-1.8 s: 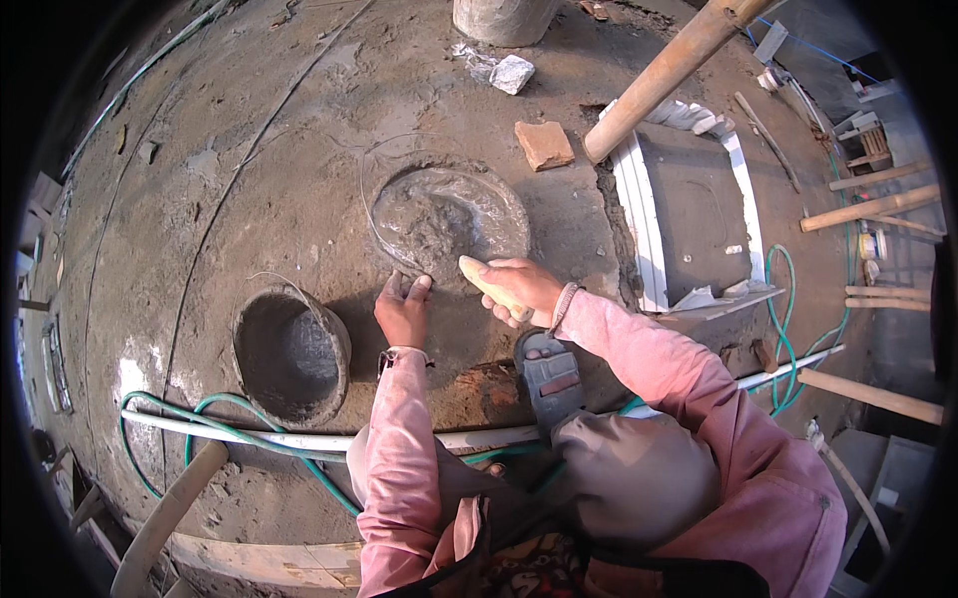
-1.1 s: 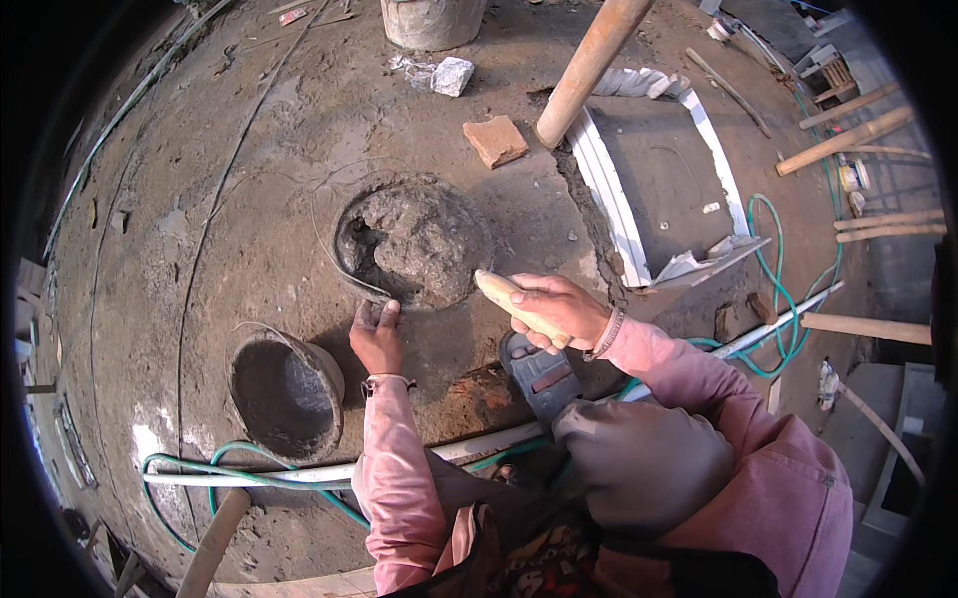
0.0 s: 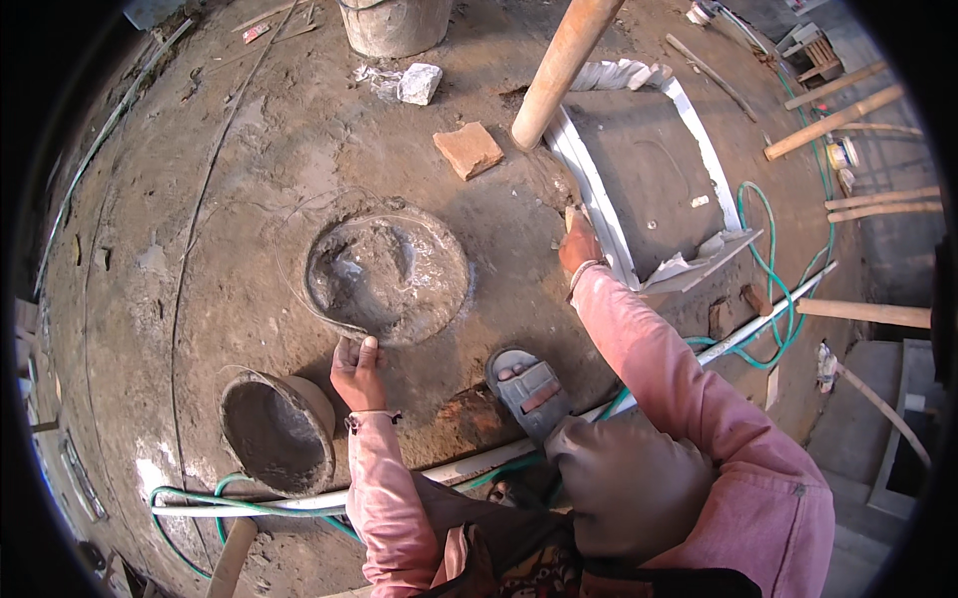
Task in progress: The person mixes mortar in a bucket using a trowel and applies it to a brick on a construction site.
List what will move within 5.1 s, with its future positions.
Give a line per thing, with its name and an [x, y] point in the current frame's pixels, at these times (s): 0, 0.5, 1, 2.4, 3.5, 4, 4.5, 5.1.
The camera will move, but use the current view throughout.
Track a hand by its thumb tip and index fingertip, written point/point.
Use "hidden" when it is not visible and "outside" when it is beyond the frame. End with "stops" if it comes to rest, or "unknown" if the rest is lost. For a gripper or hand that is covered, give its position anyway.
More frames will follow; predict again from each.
wooden-handled trowel: [569, 212] [571, 238] [573, 217] [573, 214] [414, 279] [403, 290] [399, 302] [386, 285]
right hand: [569, 236]/[581, 210] [579, 277]/[588, 246] [575, 253]/[588, 226] [582, 272]/[592, 236] [451, 321]/[448, 307] [438, 323]/[437, 298] [522, 379]/[519, 378] [440, 316]/[440, 298]

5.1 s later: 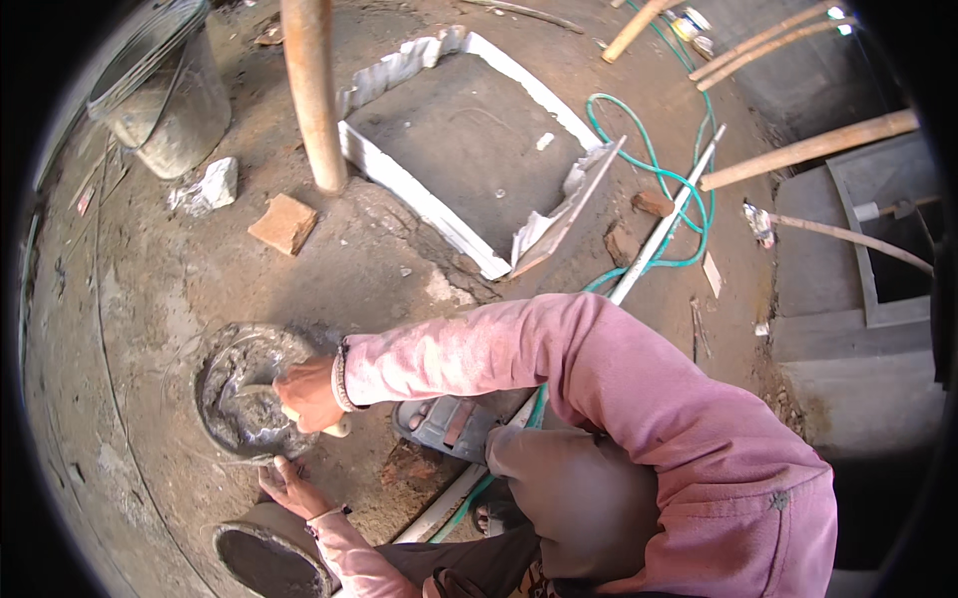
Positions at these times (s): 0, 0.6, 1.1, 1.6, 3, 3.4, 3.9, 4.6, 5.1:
wooden-handled trowel: [275, 393] [300, 377] [299, 396] [348, 390] [390, 181] [380, 254] [273, 393] [375, 270] [374, 241]
right hand: [315, 414]/[311, 395] [317, 414]/[319, 390] [297, 425]/[303, 422] [376, 410]/[358, 403] [393, 208]/[404, 191] [409, 285]/[396, 249] [313, 381]/[287, 372] [398, 272]/[395, 274] [389, 236]/[389, 247]

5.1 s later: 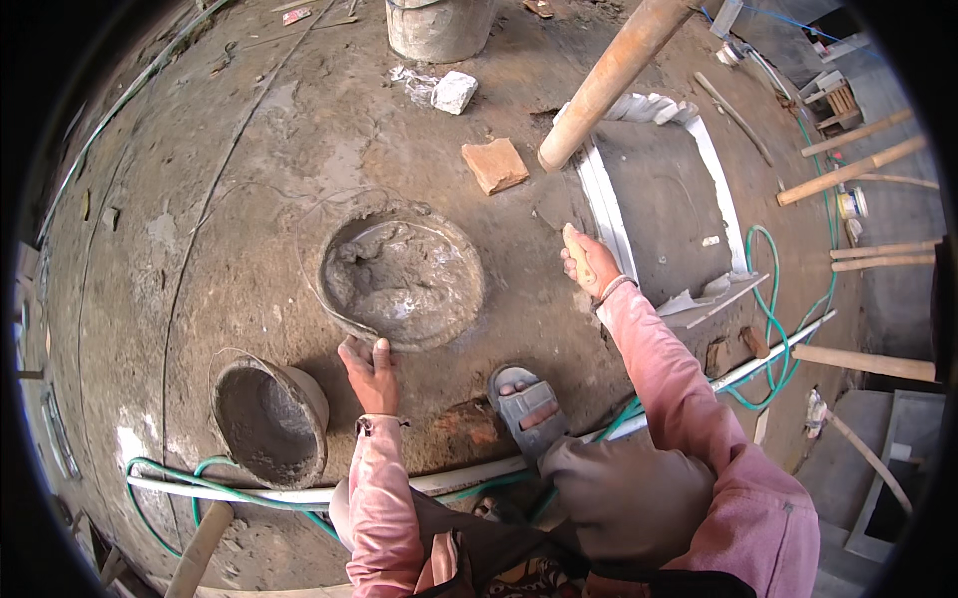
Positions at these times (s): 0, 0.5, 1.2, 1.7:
wooden-handled trowel: [566, 226] [576, 224] [510, 279] [510, 279]
bucket of mortar: [401, 278] [401, 276] [414, 273] [419, 268]
left hand: [381, 341]/[363, 333] [381, 339]/[364, 332] [393, 329]/[372, 323] [418, 305]/[388, 289]
right hand: [574, 230]/[567, 238] [584, 234]/[574, 235] [531, 301]/[536, 287] [590, 186]/[586, 185]

